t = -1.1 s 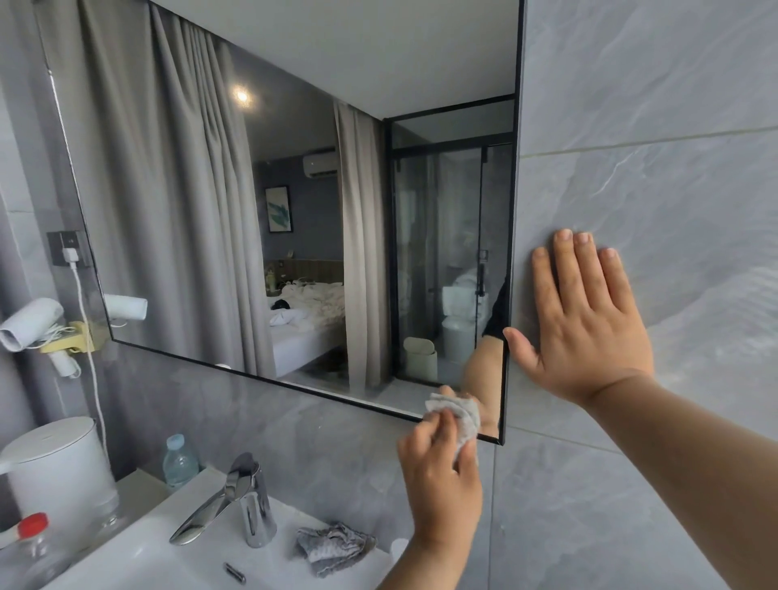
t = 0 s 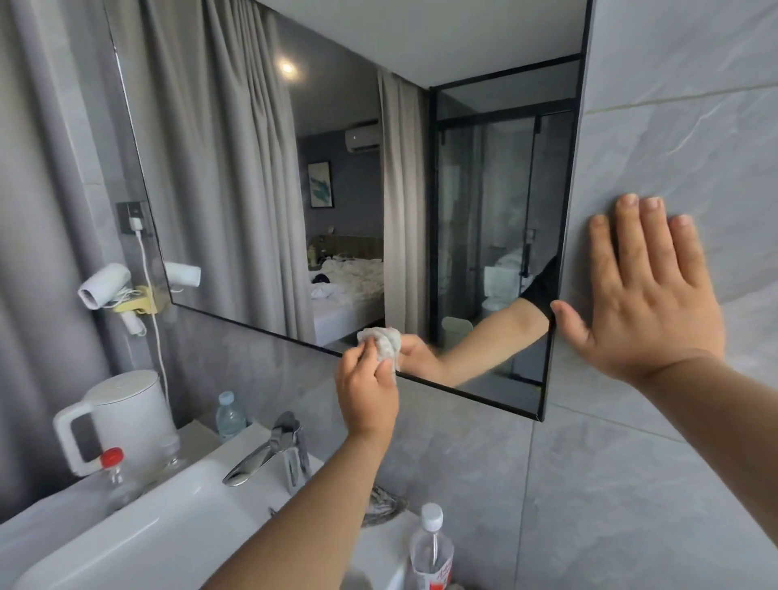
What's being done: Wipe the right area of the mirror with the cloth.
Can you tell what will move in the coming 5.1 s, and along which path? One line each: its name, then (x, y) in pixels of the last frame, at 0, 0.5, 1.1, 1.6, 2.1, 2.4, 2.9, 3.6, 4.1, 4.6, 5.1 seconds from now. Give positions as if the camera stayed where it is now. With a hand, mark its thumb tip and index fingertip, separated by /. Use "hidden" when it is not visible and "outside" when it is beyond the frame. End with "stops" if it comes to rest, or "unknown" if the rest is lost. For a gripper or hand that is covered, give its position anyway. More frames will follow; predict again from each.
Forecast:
small grey-white cloth: (383, 343) (327, 342) (316, 319) (521, 323) (430, 141) (494, 286) (558, 207) outside outside outside outside
left hand: (383, 360)/(374, 340) (330, 356)/(328, 353) (317, 330)/(320, 328) (495, 335)/(519, 313) (414, 161)/(412, 122) (469, 309)/(488, 273) (527, 220)/(554, 185) outside outside outside outside
right hand: (557, 290)/(612, 210) (558, 287)/(612, 209) (558, 289)/(611, 210) (558, 290)/(610, 211) (559, 289)/(609, 213) (571, 285)/(610, 215) (605, 275)/(604, 220) (606, 145)/(638, 54) (600, 155)/(636, 56) (597, 160)/(635, 57) (605, 149)/(639, 49)

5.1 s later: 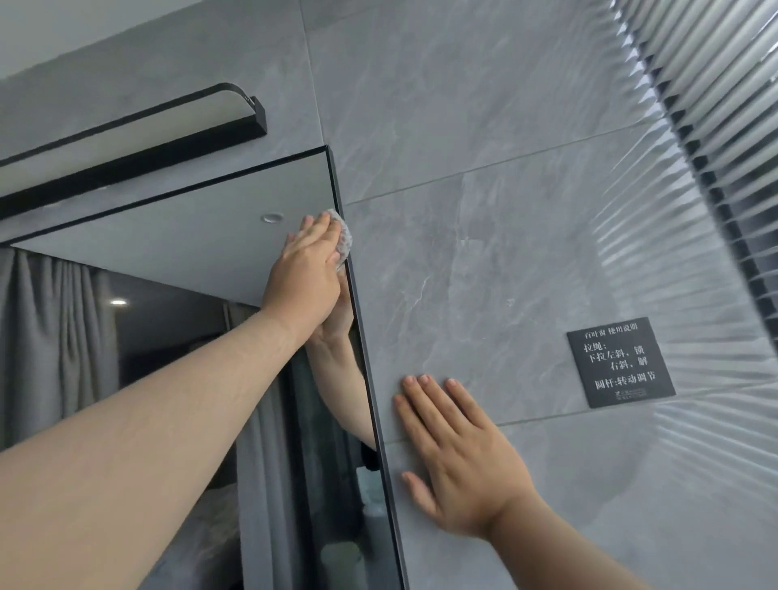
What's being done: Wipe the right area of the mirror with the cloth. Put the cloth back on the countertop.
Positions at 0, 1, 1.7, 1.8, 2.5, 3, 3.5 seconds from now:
small grey-white cloth: (339, 236) (386, 573) outside outside hidden hidden hidden
left hand: (326, 249)/(332, 214) outside/(390, 559) outside outside unknown
right hand: (407, 471)/(406, 396) (426, 541)/(428, 468) outside/(442, 521) outside/(445, 540) unknown

